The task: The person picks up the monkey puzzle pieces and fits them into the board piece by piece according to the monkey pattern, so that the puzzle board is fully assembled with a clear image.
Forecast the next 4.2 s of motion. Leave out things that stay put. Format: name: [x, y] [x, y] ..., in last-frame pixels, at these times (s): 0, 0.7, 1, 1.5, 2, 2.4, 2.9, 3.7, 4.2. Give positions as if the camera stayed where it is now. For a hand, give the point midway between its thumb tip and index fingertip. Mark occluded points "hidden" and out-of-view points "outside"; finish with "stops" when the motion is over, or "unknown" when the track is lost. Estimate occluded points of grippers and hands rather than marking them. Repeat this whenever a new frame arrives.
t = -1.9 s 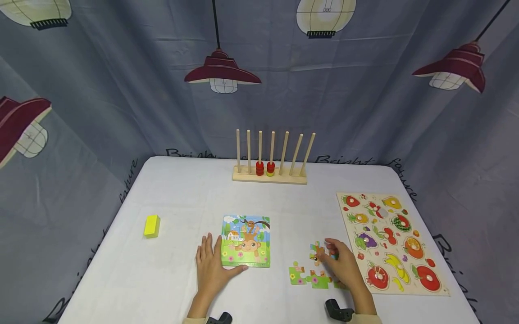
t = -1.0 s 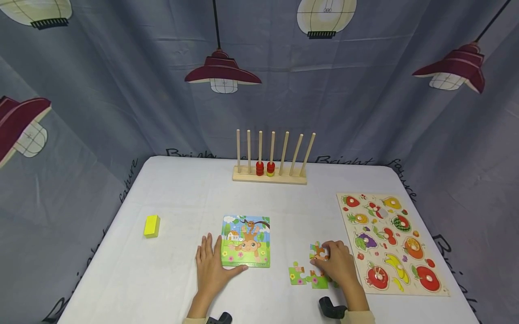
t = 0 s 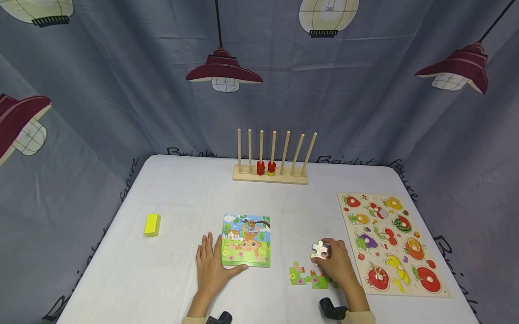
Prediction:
monkey head center puzzle piece: [320, 250] [317, 251] [304, 250] [269, 246] [250, 241] [246, 240] stops
right hand: [323, 251] [321, 247] [309, 245] [277, 235] [256, 230] [252, 233] stops

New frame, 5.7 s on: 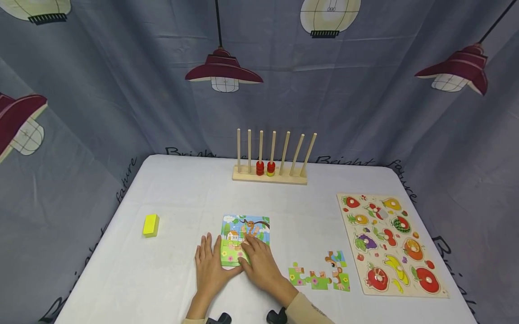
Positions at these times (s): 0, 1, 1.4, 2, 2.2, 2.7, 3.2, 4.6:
blue and green monkey eye puzzle piece: [336, 258] [336, 258] [336, 258] [336, 258] [337, 258] [337, 258] [334, 259] [261, 240]
right hand: [245, 252] [323, 242] [349, 247] [343, 256] [343, 257] [345, 257] [344, 252] [268, 237]

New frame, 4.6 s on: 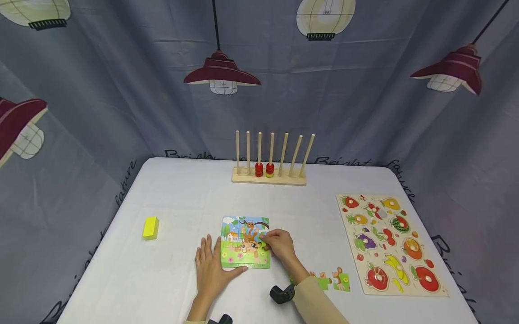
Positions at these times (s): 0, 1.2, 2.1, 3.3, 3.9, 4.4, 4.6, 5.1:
right hand: [268, 238] [268, 241] [278, 234] [305, 271] [301, 278] stops

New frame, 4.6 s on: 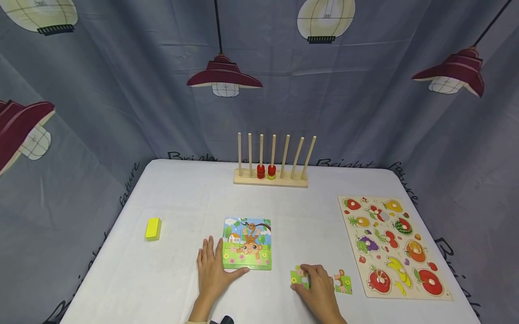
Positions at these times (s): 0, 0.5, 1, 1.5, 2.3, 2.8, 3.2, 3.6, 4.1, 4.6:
green corner puzzle piece with two flowers: [299, 278] [299, 277] [298, 277] [284, 263] [243, 251] [233, 253] [231, 256] stops
right hand: [301, 278] [302, 278] [305, 275] [295, 261] [252, 245] [241, 250] [238, 251] [238, 252] [237, 257] [237, 260]

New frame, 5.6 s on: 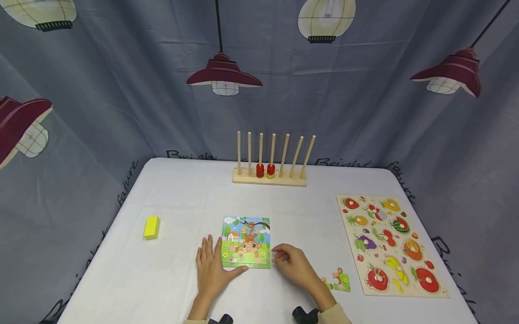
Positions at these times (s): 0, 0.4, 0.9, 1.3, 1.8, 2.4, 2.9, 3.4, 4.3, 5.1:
green edge puzzle piece with pink flower: [326, 286] [326, 286] [326, 286] [320, 288] [319, 287] [317, 287] [301, 276] [266, 258] [245, 254] [245, 256]
right hand: [278, 258] [312, 269] [333, 284] [325, 285] [326, 287] [326, 286] [313, 276] [280, 254] [257, 251] [255, 255]

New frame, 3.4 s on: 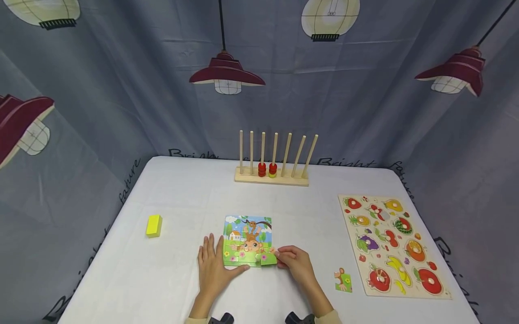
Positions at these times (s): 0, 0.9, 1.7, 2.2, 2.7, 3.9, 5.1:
green edge puzzle piece with pink flower: [268, 257] [247, 253] stops
right hand: [282, 253] [259, 250] [257, 254] [256, 257] [255, 259] [316, 259] [354, 284]

